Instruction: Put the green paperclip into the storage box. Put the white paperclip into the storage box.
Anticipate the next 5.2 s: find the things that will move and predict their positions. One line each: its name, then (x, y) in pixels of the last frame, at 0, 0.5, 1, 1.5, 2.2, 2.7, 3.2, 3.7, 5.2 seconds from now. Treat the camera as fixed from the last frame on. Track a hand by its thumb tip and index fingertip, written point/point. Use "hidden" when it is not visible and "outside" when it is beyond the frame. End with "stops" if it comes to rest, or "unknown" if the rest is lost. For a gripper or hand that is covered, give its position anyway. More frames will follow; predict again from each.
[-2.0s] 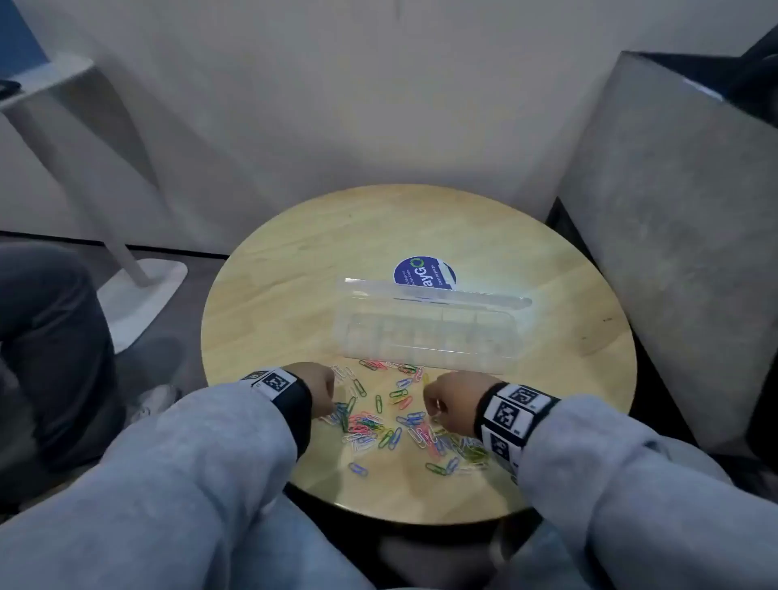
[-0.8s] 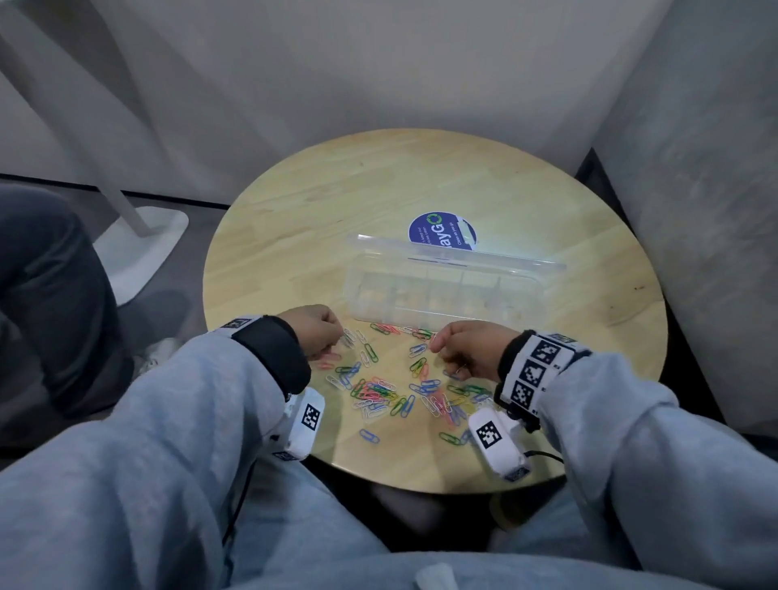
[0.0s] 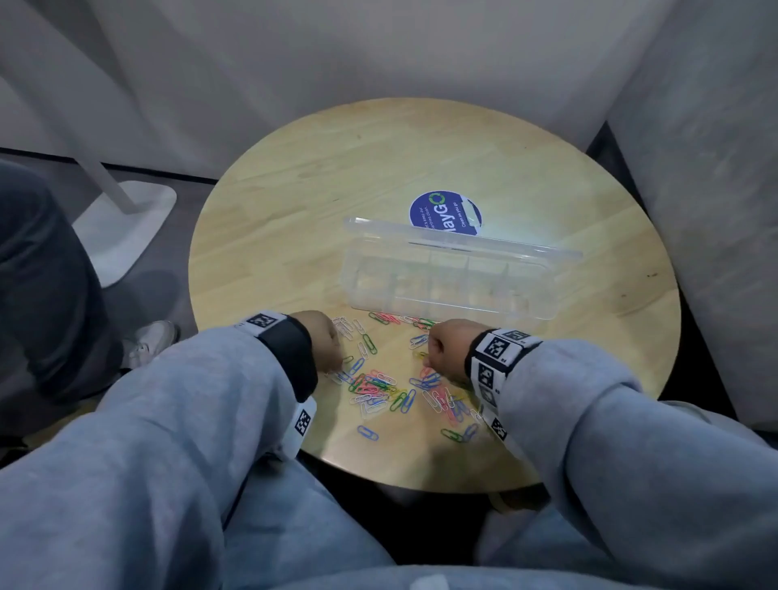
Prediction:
bunch of green paperclips: hidden (275, 319) hidden hidden (280, 296) (304, 305) (327, 314) (297, 292) (372, 274)
left hand: (335, 365)/(333, 364) (282, 308)/(307, 310) (311, 327)/(318, 317) (321, 334)/(304, 334) (299, 284)/(305, 291) (289, 337)/(280, 325) (317, 330)/(310, 318) (311, 275)/(327, 279) (311, 341)/(320, 342)
right hand: (424, 357)/(437, 359) (442, 357)/(430, 354) (399, 342)/(405, 340) (368, 346)/(374, 344) (420, 314)/(406, 316) (395, 334)/(371, 309) (395, 333)/(390, 334) (379, 349)/(385, 346) (368, 353)/(381, 348)

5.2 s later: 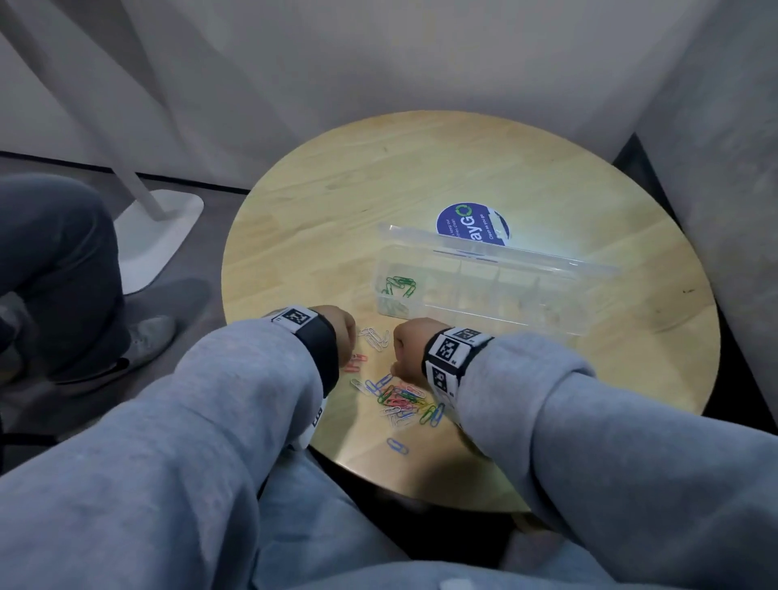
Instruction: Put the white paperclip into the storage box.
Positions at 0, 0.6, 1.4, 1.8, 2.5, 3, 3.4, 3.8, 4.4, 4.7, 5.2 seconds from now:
bunch of white paperclips: hidden (367, 330) hidden hidden hidden (327, 309) hidden hidden hidden (352, 345) (348, 317)
bunch of white paperclips: hidden hidden (451, 355) (450, 358) (448, 364) hidden hidden hidden (457, 369) (459, 353) (464, 326)
left hand: (341, 352)/(349, 353) (361, 339)/(357, 335) (357, 328)/(350, 328) (364, 344)/(372, 330) (377, 342)/(369, 346) (339, 294)/(344, 291) (349, 337)/(349, 336) (353, 386)/(360, 379) (355, 377)/(357, 379) (356, 339)/(362, 344) (365, 290)/(375, 309)
right hand: (396, 365)/(408, 360) (442, 359)/(444, 360) (470, 355)/(451, 352) (449, 350)/(449, 352) (452, 358)/(452, 350) (397, 348)/(395, 331) (384, 349)/(395, 345) (414, 361)/(425, 369) (452, 360)/(443, 360) (416, 378)/(426, 376) (433, 387)/(436, 391)

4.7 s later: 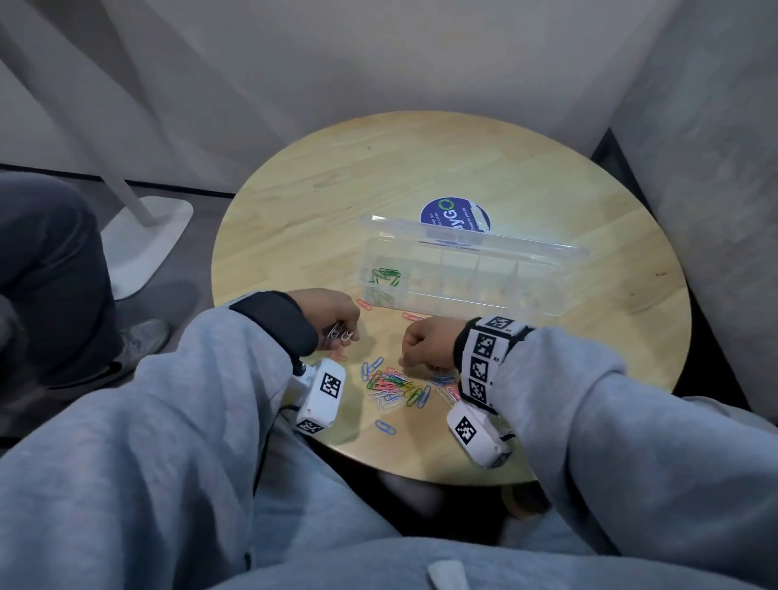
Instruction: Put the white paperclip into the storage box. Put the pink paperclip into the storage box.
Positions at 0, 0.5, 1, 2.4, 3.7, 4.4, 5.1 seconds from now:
bunch of white paperclips: (340, 335) (336, 307) (373, 270) (422, 282) stops
bunch of white paperclips: (443, 337) (446, 311) (450, 284) hidden hidden hidden hidden
left hand: (344, 327)/(349, 330) (350, 279)/(360, 295) (378, 216)/(395, 250) (357, 321)/(366, 307) (350, 329)/(341, 323) (341, 328)/(347, 326) (345, 362)/(335, 353)
right hand: (402, 361)/(411, 359) (419, 370)/(422, 374) (443, 278)/(442, 265) (465, 342)/(450, 336) (460, 355)/(457, 348) (453, 350)/(435, 345) (392, 383)/(386, 382)

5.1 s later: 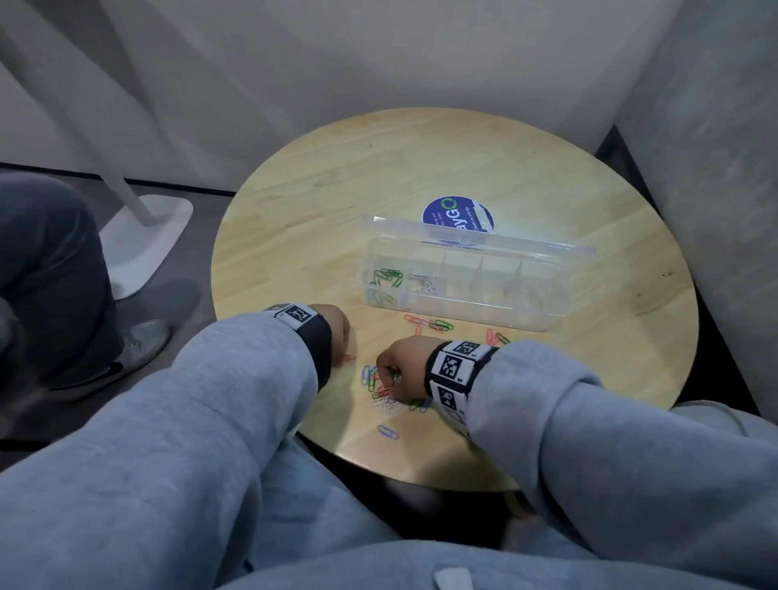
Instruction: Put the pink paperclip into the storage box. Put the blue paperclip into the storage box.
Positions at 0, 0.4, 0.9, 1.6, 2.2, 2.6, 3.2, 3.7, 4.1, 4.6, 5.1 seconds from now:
bunch of pink paperclips: hidden (369, 345) (355, 317) hidden hidden hidden hidden hidden (436, 274) hidden hidden
bunch of pink paperclips: hidden hidden (469, 335) (470, 349) (471, 359) (482, 354) (482, 340) (490, 315) (458, 292) stops
left hand: (346, 365)/(336, 356) (367, 351)/(358, 346) (370, 303)/(386, 297) (391, 368)/(394, 362) (407, 373)/(404, 364) (407, 372)/(410, 369) (404, 339)/(424, 327) (424, 307)/(415, 309) (427, 272)/(448, 263) (444, 251)/(452, 242) (372, 350)/(369, 344)
right hand: (394, 387)/(388, 385) (417, 354)/(423, 353) (460, 323)/(456, 319) (453, 393)/(472, 387) (463, 356)/(479, 347) (477, 348)/(462, 346) (463, 321)/(461, 332) (478, 294)/(466, 297) (484, 279)/(472, 261) (494, 323)/(484, 320) (453, 358)/(441, 348)

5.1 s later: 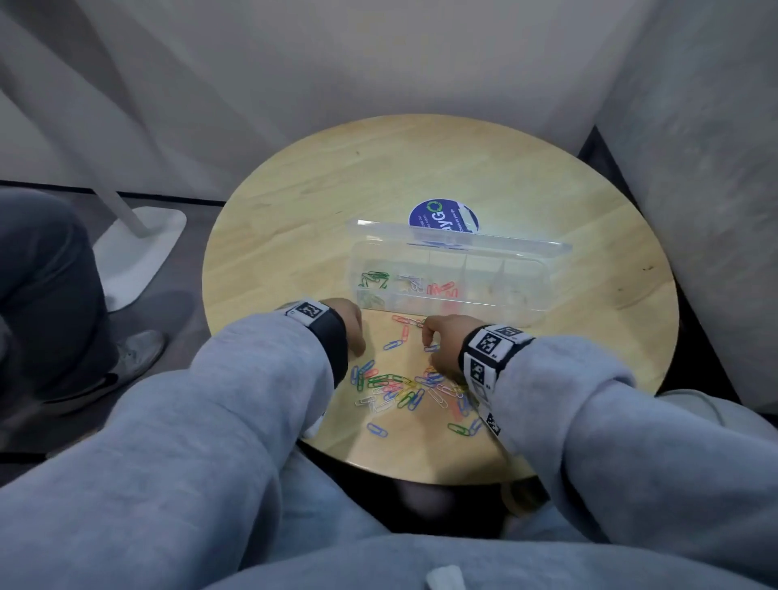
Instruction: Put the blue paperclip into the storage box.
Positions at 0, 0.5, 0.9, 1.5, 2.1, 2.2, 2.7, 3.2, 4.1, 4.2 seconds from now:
bunch of blue paperclips: hidden (443, 352) (451, 355) (463, 361) hidden hidden hidden hidden hidden hidden
left hand: (360, 350)/(358, 345) (377, 376)/(362, 366) (360, 345)/(358, 346) (353, 362)/(343, 362) (362, 358)/(355, 357) (364, 346)/(358, 343) (307, 285)/(328, 284) (368, 315)/(357, 324) (396, 341)/(386, 340) (397, 350)/(387, 349)
right hand: (439, 355)/(428, 346) (445, 351)/(441, 344) (453, 357)/(452, 359) (454, 350)/(451, 355) (439, 371)/(435, 375) (445, 372)/(443, 379) (447, 340)/(442, 334) (431, 349)/(447, 353) (434, 365)/(443, 367) (438, 368)/(447, 369)

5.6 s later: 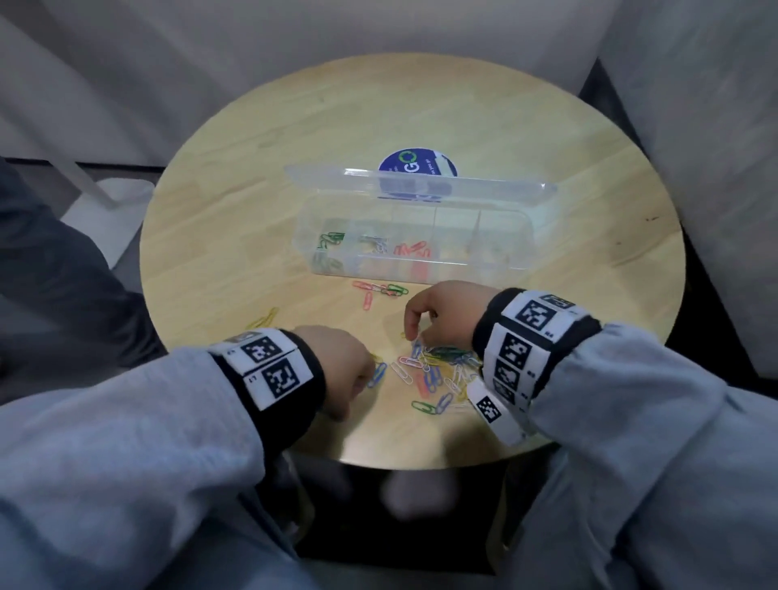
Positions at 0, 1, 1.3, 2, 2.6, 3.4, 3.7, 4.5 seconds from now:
left hand: (345, 401)/(352, 393) (382, 339)/(364, 337) (433, 246)/(413, 251) (444, 217)/(455, 216) (408, 327)/(406, 321) (402, 311)/(423, 316) (432, 352)/(436, 348) (425, 355)/(428, 355)
right hand: (419, 334)/(407, 335) (469, 255)/(463, 248) (471, 242)/(456, 212) (477, 316)/(465, 321) (471, 327)/(460, 329) (466, 335)/(455, 333) (480, 335)/(476, 336) (517, 267)/(499, 271)

